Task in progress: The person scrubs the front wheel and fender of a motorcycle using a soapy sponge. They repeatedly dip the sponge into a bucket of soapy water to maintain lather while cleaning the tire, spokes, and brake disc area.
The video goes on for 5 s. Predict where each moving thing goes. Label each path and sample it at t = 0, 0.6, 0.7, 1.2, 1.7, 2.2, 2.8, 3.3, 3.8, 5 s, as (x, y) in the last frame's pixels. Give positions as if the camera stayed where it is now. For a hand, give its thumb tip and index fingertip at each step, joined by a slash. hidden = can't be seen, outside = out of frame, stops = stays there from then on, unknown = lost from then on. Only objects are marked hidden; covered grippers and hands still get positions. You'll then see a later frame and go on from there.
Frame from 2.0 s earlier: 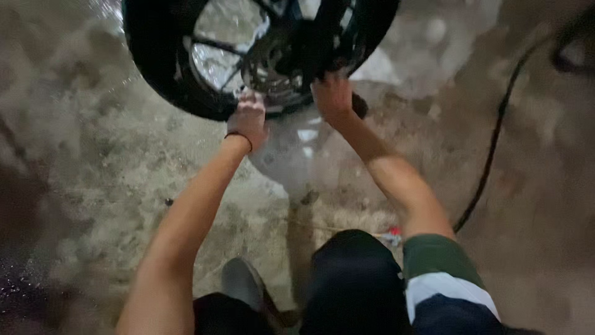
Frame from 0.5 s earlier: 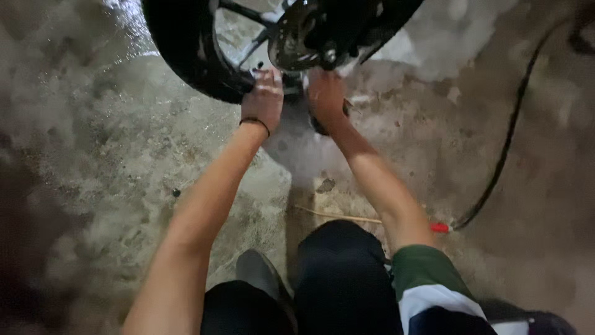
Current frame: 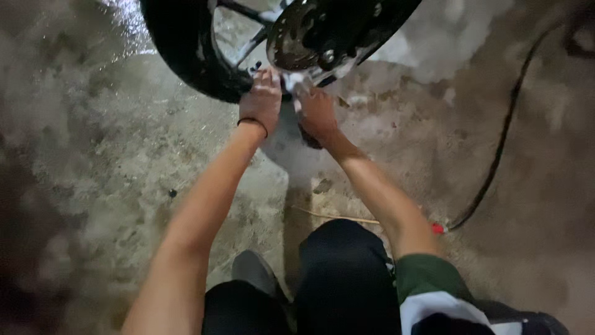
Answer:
dark soapy sponge: (310, 116) (369, 85) (370, 85) (459, 33) (436, 31) (410, 51) (381, 74) (299, 114) (254, 106) outside
left hand: (273, 91)/(272, 69) (277, 91)/(274, 66) (274, 101)/(272, 71) (277, 93)/(273, 71) (276, 102)/(273, 80) (278, 104)/(275, 78) (279, 96)/(276, 74) (262, 116)/(262, 110) (223, 101)/(227, 101) (245, 25)/outside
right hand: (306, 98)/(300, 88) (349, 67)/(347, 59) (350, 63)/(349, 51) (414, 17)/(410, 6) (390, 38)/(391, 33) unknown

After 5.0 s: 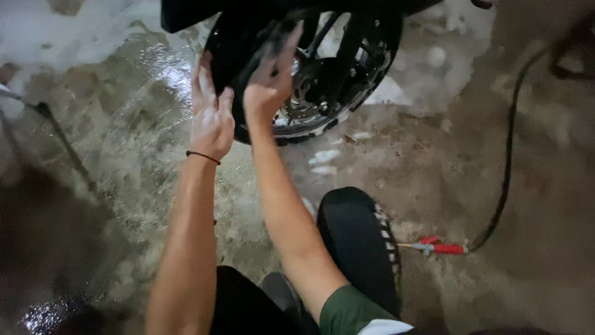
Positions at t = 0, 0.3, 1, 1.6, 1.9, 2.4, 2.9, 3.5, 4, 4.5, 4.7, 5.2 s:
dark soapy sponge: (270, 58) (267, 44) (240, 87) (261, 64) (236, 36) (190, 21) (207, 74) (193, 38) (192, 4) outside (214, 57) (235, 62)
left hand: (228, 85)/(205, 53) (226, 89)/(193, 55) (216, 91)/(186, 51) (214, 92)/(195, 54) (190, 79)/(155, 44) (185, 85)/(133, 37) (185, 86)/(120, 25) (194, 90)/(137, 35) (201, 88)/(152, 39) (174, 83)/(146, 40) (177, 78)/(144, 36) (197, 75)/(155, 24)
right hand: (276, 52)/(302, 33) (284, 37)/(289, 28) (236, 90)/(243, 81) (262, 46)/(279, 20) (217, 37)/outside (159, 13)/(144, 3) (184, 71)/(151, 21) (208, 68)/(168, 37) (162, 21)/(144, 12) (200, 26)/outside (223, 71)/(197, 49) (242, 95)/(209, 50)

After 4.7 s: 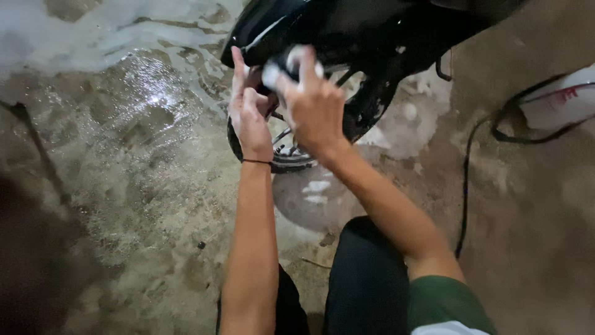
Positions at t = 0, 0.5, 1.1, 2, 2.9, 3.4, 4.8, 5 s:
dark soapy sponge: (297, 79) (330, 86) (311, 42) (307, 53) (295, 68) (362, 56) (351, 117) (325, 127)
left hand: (254, 89)/(236, 50) (279, 90)/(263, 44) (259, 93)/(237, 55) (258, 95)/(244, 55) (259, 93)/(247, 56) (271, 99)/(252, 56) (274, 98)/(286, 95) (274, 101)/(281, 102)
right hand: (299, 91)/(287, 70) (319, 112)/(319, 74) (285, 52)/(277, 38) (280, 61)/(277, 42) (286, 66)/(277, 51) (347, 61)/(333, 47) (340, 99)/(342, 85) (331, 94)/(334, 87)

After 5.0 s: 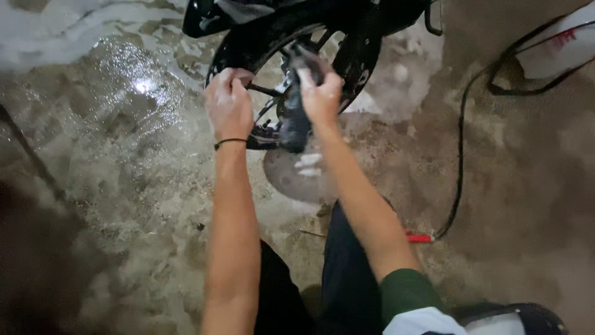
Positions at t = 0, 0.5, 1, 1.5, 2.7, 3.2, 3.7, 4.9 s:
dark soapy sponge: (297, 100) (272, 146) (332, 87) (305, 54) (344, 75) (348, 64) (347, 92) (290, 153)
black motorcycle front wheel: (293, 78) (293, 78) (293, 78) (293, 78) (293, 78) (291, 70) (284, 95) (317, 99)
left hand: (236, 77)/(245, 78) (260, 82)/(261, 84) (277, 98)/(270, 79) (275, 101)/(274, 81) (265, 82)/(261, 78) (251, 73)/(210, 37) (256, 113)/(231, 79) (299, 171)/(306, 152)
right hand: (299, 64)/(303, 55) (266, 117)/(273, 98) (312, 64)/(318, 53) (291, 44)/(295, 43) (328, 64)/(326, 43) (341, 68)/(324, 46) (333, 82)/(344, 53) (298, 176)/(288, 136)

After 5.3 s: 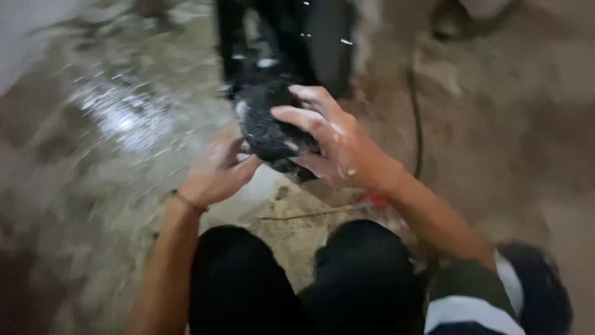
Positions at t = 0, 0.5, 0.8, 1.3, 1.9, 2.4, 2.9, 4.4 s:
dark soapy sponge: (275, 126) (516, 196) (518, 322) (508, 317) (508, 317) (508, 317) (477, 228) (463, 220)
dark oval plastic basin: (530, 288) (530, 288) (530, 288) (530, 288) outside (542, 287) (497, 247) (462, 227)
left hand: (261, 160)/(266, 139) (459, 217)/(478, 178) (455, 292)/(462, 279) (449, 316)/(453, 317) (415, 289)/(416, 283) (409, 278)/(408, 271) (419, 226)/(437, 216) (402, 212)/(416, 202)
right hand: (294, 159)/(280, 115) (487, 215)/(527, 183) (512, 299)/(548, 291) (488, 332)/(519, 327) outside (516, 310)/(519, 299) (487, 241)/(483, 233) (429, 232)/(445, 211)

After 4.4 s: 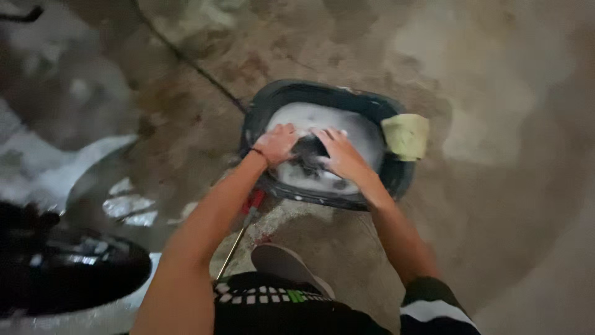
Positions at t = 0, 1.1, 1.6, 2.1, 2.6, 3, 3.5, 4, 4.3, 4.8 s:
dark soapy sponge: (310, 149) outside outside outside hidden outside outside hidden hidden outside
left hand: (296, 157)/(299, 137) outside outside outside outside outside outside outside outside outside
right hand: (318, 162)/(313, 132) (140, 193)/(80, 153) outside outside outside outside outside outside outside outside

